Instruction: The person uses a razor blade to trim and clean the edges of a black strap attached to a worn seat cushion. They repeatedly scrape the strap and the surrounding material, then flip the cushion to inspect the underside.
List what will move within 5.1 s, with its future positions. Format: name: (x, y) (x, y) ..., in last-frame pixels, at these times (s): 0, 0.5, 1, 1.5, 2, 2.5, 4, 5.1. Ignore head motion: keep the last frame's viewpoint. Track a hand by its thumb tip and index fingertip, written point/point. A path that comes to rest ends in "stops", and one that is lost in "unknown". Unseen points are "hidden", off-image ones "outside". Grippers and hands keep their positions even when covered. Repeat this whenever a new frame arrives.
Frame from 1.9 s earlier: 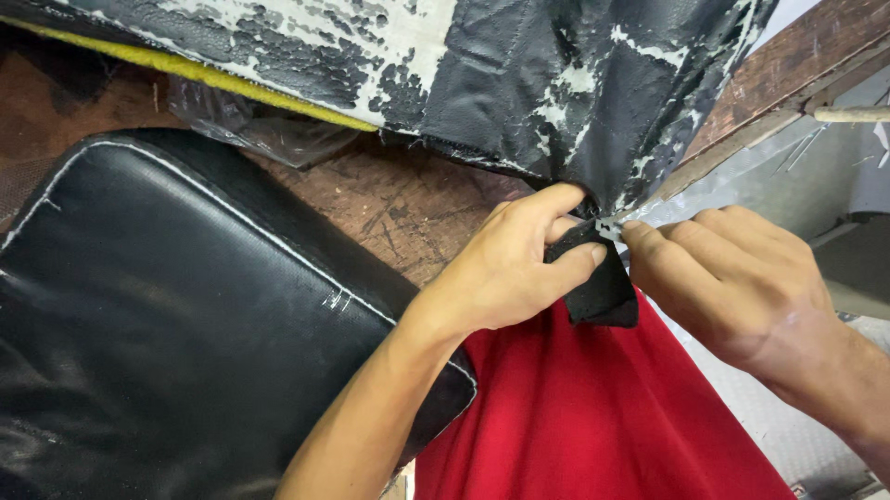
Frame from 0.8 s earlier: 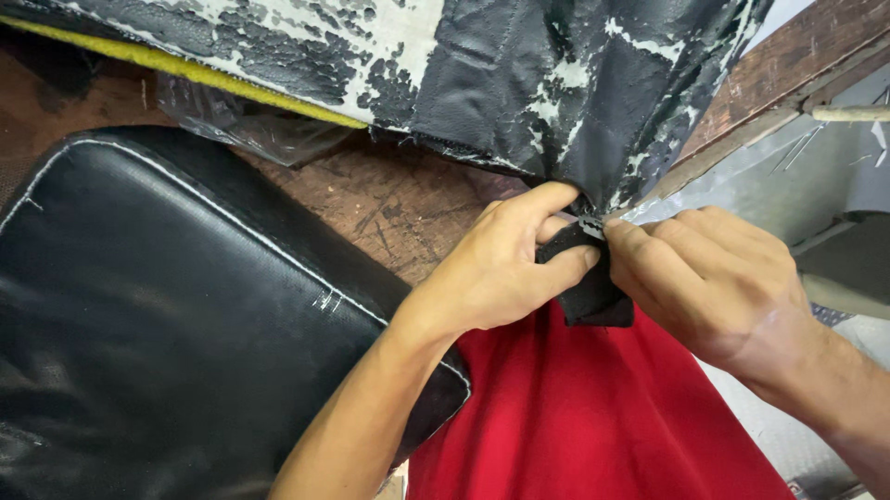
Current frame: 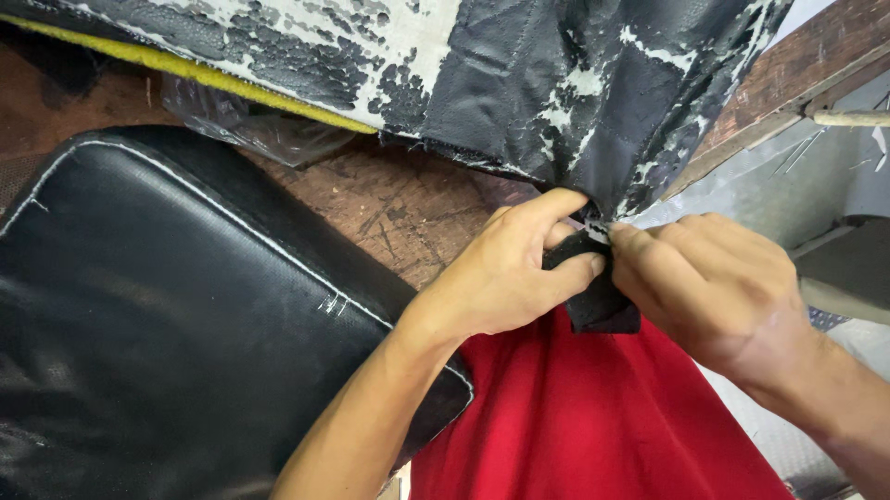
razor blade: (598, 232) (694, 236) (548, 331) (355, 457) outside outside hidden hidden
black strap: (599, 292) (600, 321) (618, 339) outside outside (391, 499) hidden hidden
peeling black cushion with exposed yellow foam: (434, 67) (434, 67) (434, 67) (434, 67) (434, 67) (434, 67) (434, 67) outside
left hand: (594, 263)/(587, 237) (602, 303)/(605, 207) (583, 341)/(613, 303) unknown
right hand: (626, 255)/(627, 239) (701, 263)/(699, 248) (671, 304)/(662, 290) outside outside outside unknown

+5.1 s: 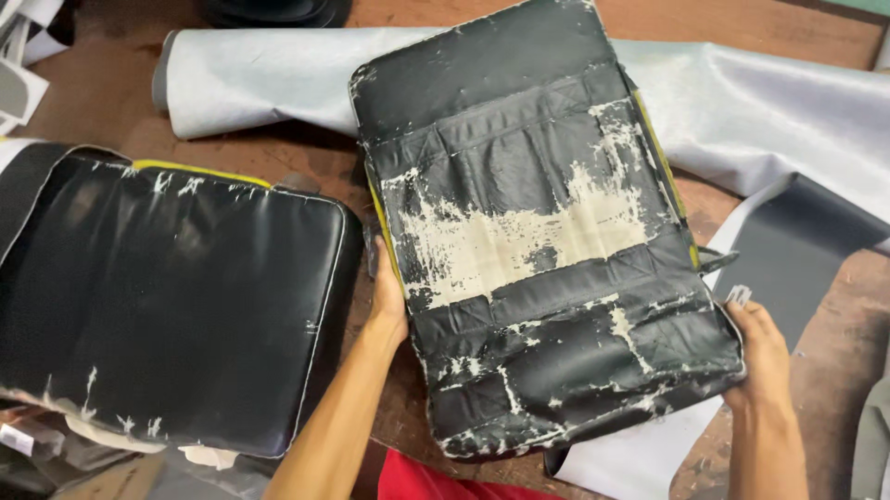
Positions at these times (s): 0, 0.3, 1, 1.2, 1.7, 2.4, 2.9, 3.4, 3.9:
razor blade: (738, 296) (729, 303) (603, 381) (575, 397) (518, 432) (539, 429) hidden hidden hidden
peeling black cushion with exposed yellow foam: (535, 236) (523, 232) (602, 207) (615, 215) (612, 198) (596, 184) (589, 192) (558, 165) (317, 167)
left hand: (376, 227)/(423, 221) (330, 200)/(363, 172) (675, 197)/(639, 128) (674, 184)/(654, 111) (617, 213)/(614, 158) (617, 216)/(615, 205) (620, 488)/(589, 420) outside/(467, 364) (409, 304)/(250, 153)
right hand: (731, 293)/(724, 297) (719, 309)/(693, 303) (702, 380)/(692, 361) (737, 434)/(737, 415) (523, 430)/(522, 415) (688, 445)/(737, 428) (736, 381)/(788, 342) (710, 377)/(882, 330) (679, 245)/(829, 91)

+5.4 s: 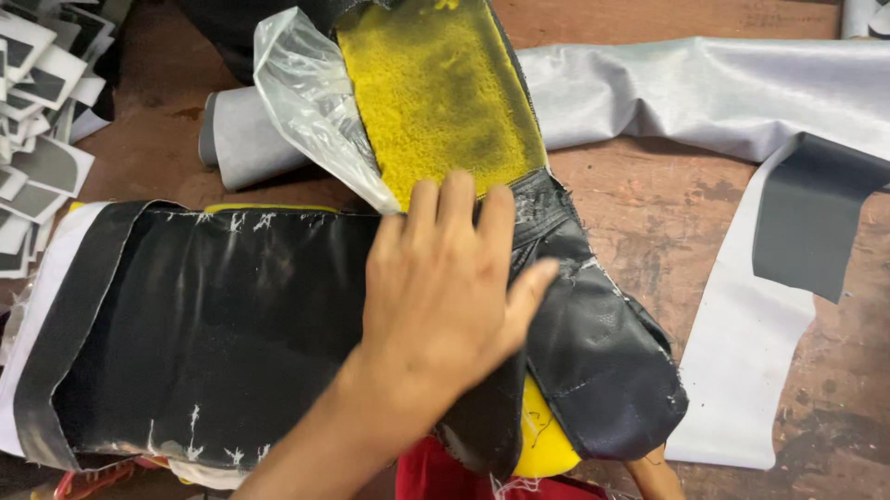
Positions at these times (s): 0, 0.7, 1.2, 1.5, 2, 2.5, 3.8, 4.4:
razor blade: hidden hidden (636, 220) (539, 210) (492, 237) (499, 257) (467, 253) (494, 244)
peeling black cushion with exposed yellow foam: (501, 222) (497, 238) (478, 240) (447, 245) (435, 257) (436, 261) (420, 260) (432, 262)
left hand: (553, 270)/(495, 204) (544, 208)/(497, 213) (531, 230)/(508, 236) (502, 259)/(489, 260) (492, 269)/(482, 269) (491, 279)/(480, 274) (474, 283)/(462, 277) (473, 293)/(458, 285)
right hand: (576, 368)/(587, 337) (637, 353)/(643, 347) (653, 235)/(643, 208) (557, 217)/(550, 214) (500, 246)/(513, 237) (519, 264)/(535, 264) (494, 261)/(504, 254) (502, 253)/(515, 248)

